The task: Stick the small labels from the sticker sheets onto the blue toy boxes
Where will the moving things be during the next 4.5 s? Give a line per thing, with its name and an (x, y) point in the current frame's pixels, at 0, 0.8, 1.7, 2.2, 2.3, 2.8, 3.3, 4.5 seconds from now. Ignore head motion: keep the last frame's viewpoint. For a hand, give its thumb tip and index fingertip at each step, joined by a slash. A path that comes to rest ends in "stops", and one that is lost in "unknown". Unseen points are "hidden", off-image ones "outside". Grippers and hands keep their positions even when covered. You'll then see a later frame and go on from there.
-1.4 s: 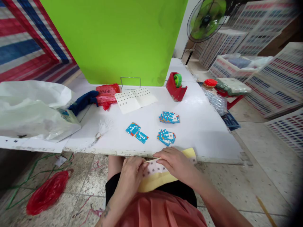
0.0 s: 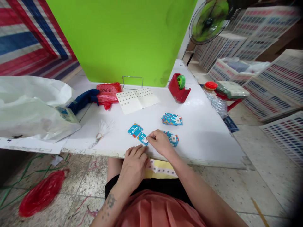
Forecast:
yellow sticker backing sheet: (160, 170) (160, 171) (155, 170) (156, 174) (156, 175) (164, 175) (169, 180) (160, 186)
blue TOYS card: (143, 138) (142, 138) (143, 141) (144, 147) (145, 149) (160, 141) (172, 137) (172, 137)
small white label: (146, 140) (146, 140) (147, 145) (147, 148) (147, 148) (162, 141) (174, 137) (174, 137)
left hand: (147, 158)/(149, 157) (147, 155)/(148, 154) (147, 166)/(150, 166) (146, 173)/(151, 170) (146, 175)/(151, 171) (148, 174)/(147, 179) (150, 170)/(150, 167) (141, 169)/(142, 175)
right hand: (149, 137)/(148, 141) (148, 137)/(148, 140) (143, 142)/(146, 138) (144, 153)/(144, 144) (144, 153)/(144, 145) (162, 141)/(158, 138) (161, 165)/(155, 162) (138, 132)/(130, 116)

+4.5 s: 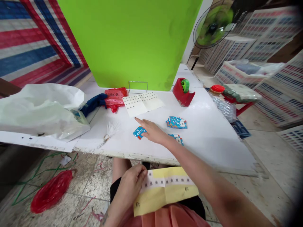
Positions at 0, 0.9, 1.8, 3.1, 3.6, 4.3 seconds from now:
yellow sticker backing sheet: (164, 187) (160, 169) (165, 174) (161, 171) (159, 171) (166, 176)
blue TOYS card: (140, 132) (147, 141) (146, 145) (146, 144) (146, 144) (153, 141)
small stack of blue TOYS cards: (140, 133) (146, 142) (145, 146) stops
left hand: (145, 170)/(147, 176) (142, 160)/(143, 160) (150, 166)/(153, 166) (148, 163)/(151, 161) (149, 164)/(152, 163) (151, 170)/(154, 173)
right hand: (143, 134)/(135, 118) (157, 141)/(150, 124) (154, 140)/(153, 141) (150, 142)/(149, 143) (149, 144)/(149, 145) (156, 138)/(155, 132)

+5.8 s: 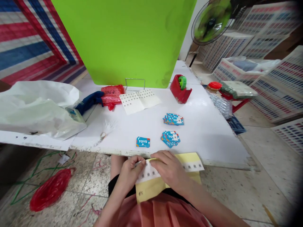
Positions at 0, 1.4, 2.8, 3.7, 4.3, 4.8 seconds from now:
yellow sticker backing sheet: (167, 177) (162, 172) (165, 177) (159, 179) (152, 175) (158, 178)
blue TOYS card: (143, 142) (142, 142) (170, 134) stops
blue TOYS card: hidden hidden (140, 150) (142, 146) (145, 144) (145, 144)
small white label: hidden (145, 142) (174, 134) (171, 133) stops
left hand: (145, 161)/(144, 166) (144, 160)/(148, 156) (143, 169)/(145, 173) (142, 173)/(144, 177) (143, 165)/(144, 169) (146, 165)/(144, 169)
right hand: (154, 165)/(150, 166) (146, 138)/(146, 141) (172, 135)/(169, 133) (144, 149)/(140, 140) (151, 164)/(145, 158) (152, 166)/(148, 166)

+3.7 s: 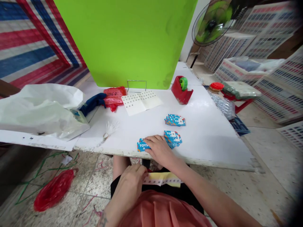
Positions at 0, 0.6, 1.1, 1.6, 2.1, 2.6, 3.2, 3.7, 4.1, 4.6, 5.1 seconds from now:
yellow sticker backing sheet: (161, 180) (154, 175) (161, 178) (150, 180) (164, 171) (163, 170) (162, 170) (163, 173) (159, 173) (156, 176) (151, 169)
blue TOYS card: (144, 146) (146, 144) (146, 144) (146, 144) (146, 144) (146, 144) (146, 144) (157, 140) (171, 135) stops
small white label: hidden hidden hidden (148, 167) (150, 146) (149, 146) (149, 145) (159, 141) (174, 135) stops
left hand: (144, 173)/(146, 177) (145, 166)/(146, 170) (148, 165)/(146, 169) (146, 164)/(146, 167) (146, 166)/(151, 165) (146, 163)/(151, 164) (148, 162)/(150, 162) (150, 173)/(155, 174) (149, 166)/(149, 168) (146, 160)/(146, 165) (143, 161)/(146, 167)
right hand: (146, 150)/(142, 140) (153, 164)/(147, 158) (154, 166)/(150, 166) (153, 166)/(151, 168) (152, 142)/(152, 143) (151, 143)/(150, 144) (150, 143)/(150, 142) (160, 138)/(160, 133) (174, 136)/(170, 133) (149, 163)/(146, 165) (153, 147)/(152, 149)

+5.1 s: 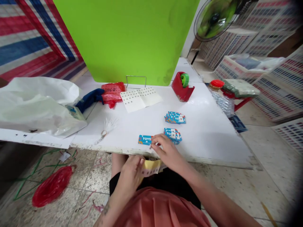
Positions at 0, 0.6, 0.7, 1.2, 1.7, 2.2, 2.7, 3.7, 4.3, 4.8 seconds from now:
yellow sticker backing sheet: (151, 168) (156, 165) (156, 164) (156, 165) (159, 167) (156, 167) (158, 168) (153, 173) (148, 181) (147, 182)
blue TOYS card: (146, 139) (146, 139) (146, 139) (146, 139) (149, 139) (153, 136) (152, 139) (173, 133) stops
small white label: (152, 146) (150, 140) (150, 140) (150, 140) (152, 140) (155, 137) (154, 142) (175, 135) stops
left hand: (143, 159)/(145, 165) (147, 158)/(152, 157) (147, 158)/(151, 157) (147, 156)/(152, 155) (150, 166)/(155, 164) (145, 163)/(150, 164) (150, 162)/(154, 163) (147, 159)/(148, 167) (148, 163)/(152, 163) (152, 169)/(152, 159)
right hand: (154, 145)/(152, 147) (151, 135)/(151, 138) (151, 135)/(151, 138) (150, 136)/(150, 137) (151, 139)/(154, 140) (155, 136)/(158, 136) (153, 139)/(155, 139) (160, 158)/(155, 154) (152, 164)/(145, 160) (151, 167)/(147, 171)

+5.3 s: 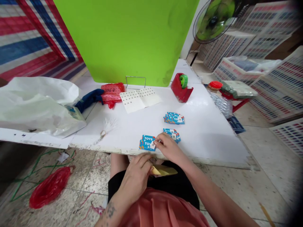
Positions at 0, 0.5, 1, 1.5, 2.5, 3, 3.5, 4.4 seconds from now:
yellow sticker backing sheet: (161, 170) (160, 170) (161, 169) (161, 168) (160, 171) (152, 173) (159, 192) (161, 200)
blue TOYS card: (149, 145) (149, 145) (149, 144) (149, 145) (155, 142) (169, 134) stops
small white label: (153, 145) (152, 145) (151, 145) (151, 145) (158, 143) (171, 134) stops
left hand: (150, 167)/(155, 167) (148, 163)/(154, 162) (148, 161)/(153, 158) (147, 162)/(153, 158) (150, 169)/(155, 169) (139, 161)/(140, 169) (139, 182)/(141, 164) (136, 178)/(146, 168)
right hand: (156, 141)/(156, 144) (154, 141)/(154, 144) (154, 141)/(154, 143) (154, 141)/(155, 144) (157, 140)/(161, 141) (164, 154)/(159, 152) (161, 168)/(152, 167) (168, 174)/(154, 168)

